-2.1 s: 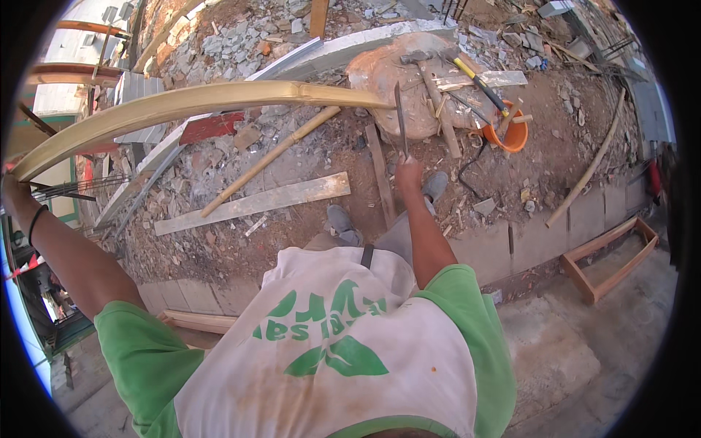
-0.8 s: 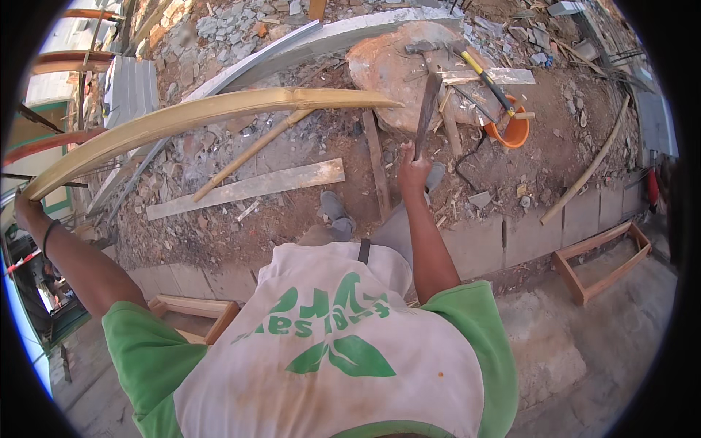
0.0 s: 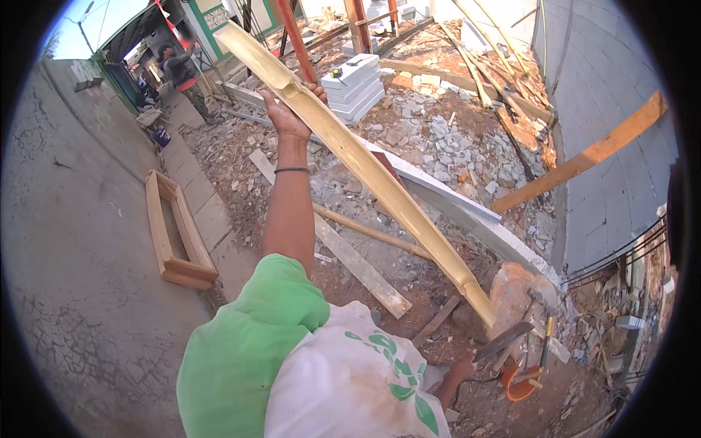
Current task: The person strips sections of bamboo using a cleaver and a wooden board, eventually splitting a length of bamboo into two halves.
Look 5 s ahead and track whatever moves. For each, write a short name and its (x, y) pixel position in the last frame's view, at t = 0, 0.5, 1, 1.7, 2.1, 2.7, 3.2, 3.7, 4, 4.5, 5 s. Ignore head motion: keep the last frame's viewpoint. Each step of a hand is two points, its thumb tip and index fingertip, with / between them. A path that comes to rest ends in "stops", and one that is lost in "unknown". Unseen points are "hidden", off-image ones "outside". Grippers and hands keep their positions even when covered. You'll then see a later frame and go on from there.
steel cleaver: (498, 344) (523, 343) (497, 294) (419, 281) (397, 219) (403, 247) (420, 281) (412, 275) (410, 278) (401, 267) (407, 279)
split bamboo half with pointed tip: (367, 170) (344, 196) (358, 188) (380, 176) (380, 181) (374, 187) (351, 203) (325, 206) (325, 209) (323, 207) (332, 215)
left hand: (259, 94)/(302, 81) (225, 119)/(254, 104) unknown
right hand: (473, 350)/(465, 352) (493, 337)/(496, 332) (474, 311)/(468, 311) (408, 298)/(405, 302) (391, 245)/(392, 251) (399, 266)/(401, 268) (410, 284)/(411, 290) (411, 281)/(405, 285) (410, 284)/(402, 290) (403, 278)/(394, 284) (407, 287)/(400, 293)

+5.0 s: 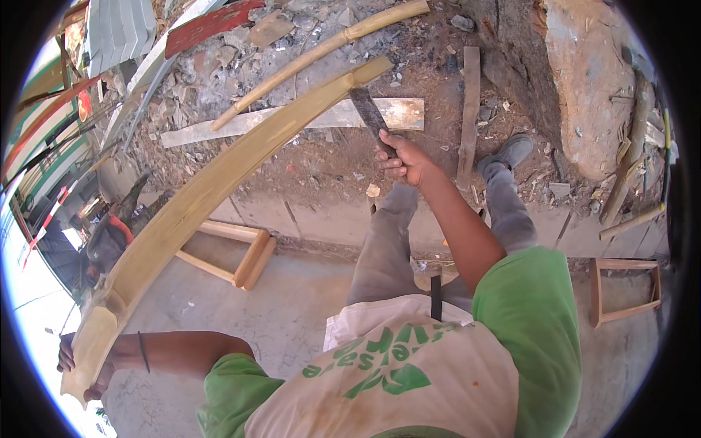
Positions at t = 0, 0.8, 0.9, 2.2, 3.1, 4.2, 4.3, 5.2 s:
steel cleaver: (370, 118) (286, 144) (267, 158) (575, 230) (510, 69) (591, 46) (587, 77) (501, 249)
split bamboo half with pointed tip: (203, 192) (130, 269) (127, 275) (169, 242) (113, 358) hidden hidden hidden
left hand: (90, 395)/(64, 368) (69, 370)/(59, 337) (70, 370)/(60, 337) (126, 340)/(113, 302) (129, 399)/(116, 381) unknown
right hand: (381, 131)/(381, 149) (308, 169)/(311, 192) (299, 176)/(303, 199) (569, 237)/(551, 259) (510, 142)/(514, 142) (601, 124)/(593, 140) (587, 146)/(579, 155) (485, 266)/(488, 271)

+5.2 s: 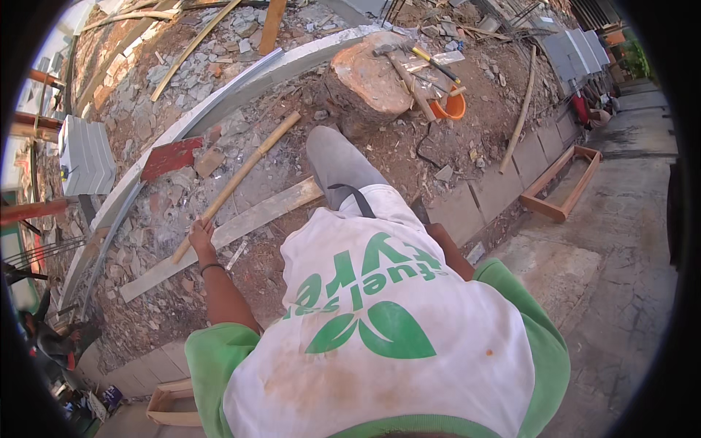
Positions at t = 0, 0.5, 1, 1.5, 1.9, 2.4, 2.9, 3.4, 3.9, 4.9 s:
steel cleaver: (419, 210) (448, 279) (456, 304) (470, 232) (452, 232) (395, 242) (391, 232) (379, 197) (398, 153) (463, 162)
split bamboo half with pointed tip: (239, 178) (239, 178) (239, 178) (239, 178) (239, 178) (239, 178) (241, 181) (208, 245) (419, 385) (549, 217)
left hand: (198, 219)/(202, 218) (314, 240)/(311, 241) (307, 167)/(306, 168) (343, 225)/(340, 231) (295, 252)/(297, 257) (230, 194)/(235, 198) (224, 205)/(224, 207) (201, 282)/(203, 273) (313, 331)/(242, 276) (576, 280)/(531, 137)
right hand: (420, 228)/(427, 233) (446, 297)/(448, 305) (452, 313)/(451, 319) (473, 239)/(474, 246) (456, 239)/(461, 245) (400, 253)/(406, 260) (396, 243)/(402, 250) (390, 213)/(393, 220) (411, 188)/(408, 188) (474, 196)/(471, 186)

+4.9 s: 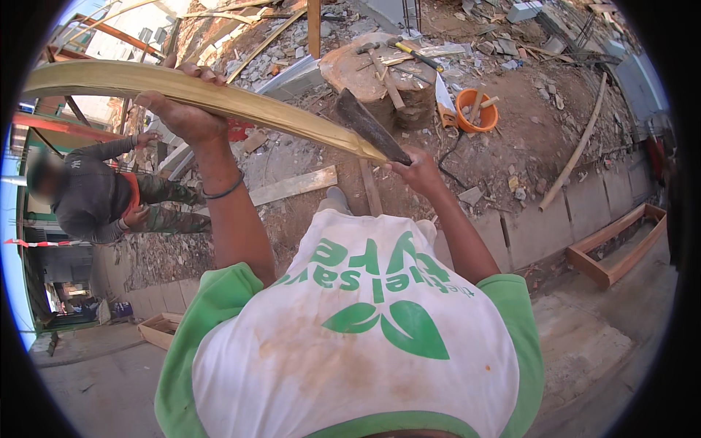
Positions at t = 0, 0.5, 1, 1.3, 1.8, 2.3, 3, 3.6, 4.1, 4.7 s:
steel cleaver: (370, 127) (400, 96) (360, 92) (336, 123) (351, 125) (426, 96) (454, 100) (541, 95) (463, 69) (351, 86)
split bamboo half with pointed tip: (208, 95) (230, 65) (247, 87) (223, 73) (194, 78) (206, 80) (198, 125) (281, 85) (290, 96) (307, 34)
left hand: (137, 109)/(177, 58) (199, 73)/(229, 40) (233, 90)/(251, 64) (218, 85)/(239, 59) (229, 117)/(236, 91) (294, 134)/(281, 122) (317, 145)/(306, 135) (327, 161)/(310, 153) (336, 151)/(318, 138) (358, 144)/(352, 119)
right hand: (388, 168)/(392, 160) (390, 144)/(396, 149) (364, 136)/(368, 131) (333, 166)/(335, 157) (356, 166)/(361, 167) (409, 138)/(414, 143) (432, 127)/(433, 132) (514, 113)/(510, 115) (427, 103)/(424, 104) (344, 120)/(353, 120)

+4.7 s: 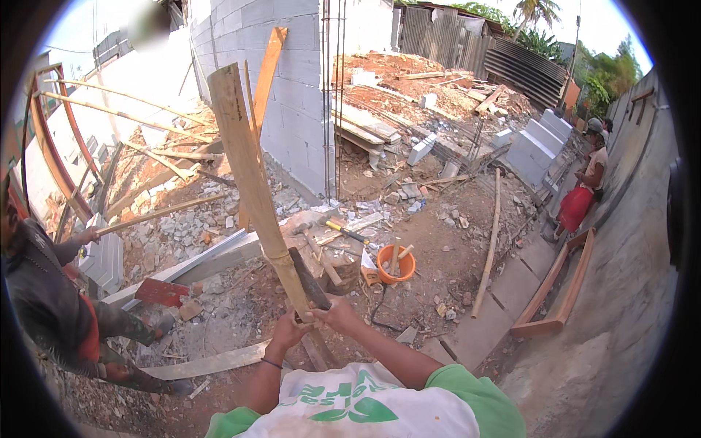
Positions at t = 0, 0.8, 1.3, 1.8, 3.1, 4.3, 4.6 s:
steel cleaver: (309, 280) (318, 294) (303, 295) (223, 251) (236, 211) (224, 277) (189, 245)
split bamboo half with pointed tip: (268, 230) (265, 251) (232, 261) (162, 210) (174, 196) (135, 232) (139, 232)
left hand: (316, 326)/(306, 305) (215, 277)/(207, 248) (200, 222)/(199, 203) (111, 158)/(123, 147) (150, 170)/(150, 171) (108, 197)/(110, 199) (107, 196)/(108, 199)
right hand: (308, 311)/(314, 308) (319, 324)/(322, 327) (309, 324)/(313, 327) (226, 284)/(230, 288) (246, 223)/(249, 232) (231, 291)/(236, 290) (197, 261)/(202, 267)

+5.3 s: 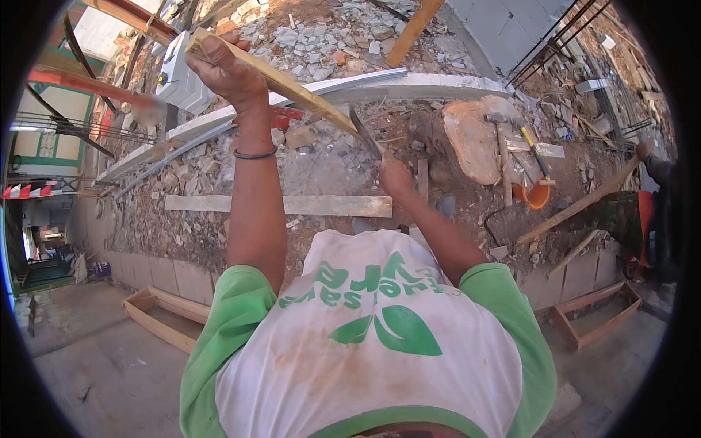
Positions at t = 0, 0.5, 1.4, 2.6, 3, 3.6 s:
steel cleaver: (366, 136) (381, 150) (370, 162) (381, 154) (317, 117) (372, 155)
split bamboo half with pointed tip: (283, 85) (287, 92) (309, 101) (314, 100) (310, 97) (270, 148)
left hand: (205, 44)/(209, 41) (182, 55)/(192, 47) (173, 54)/(191, 47) (193, 42)/(189, 48) (193, 32)/(192, 46) (109, 80)/(131, 80)
right hand: (380, 164)/(387, 161) (384, 174)/(383, 183) (370, 166)/(366, 175) (371, 159)/(367, 167) (348, 160)/(348, 146) (388, 178)/(385, 170)

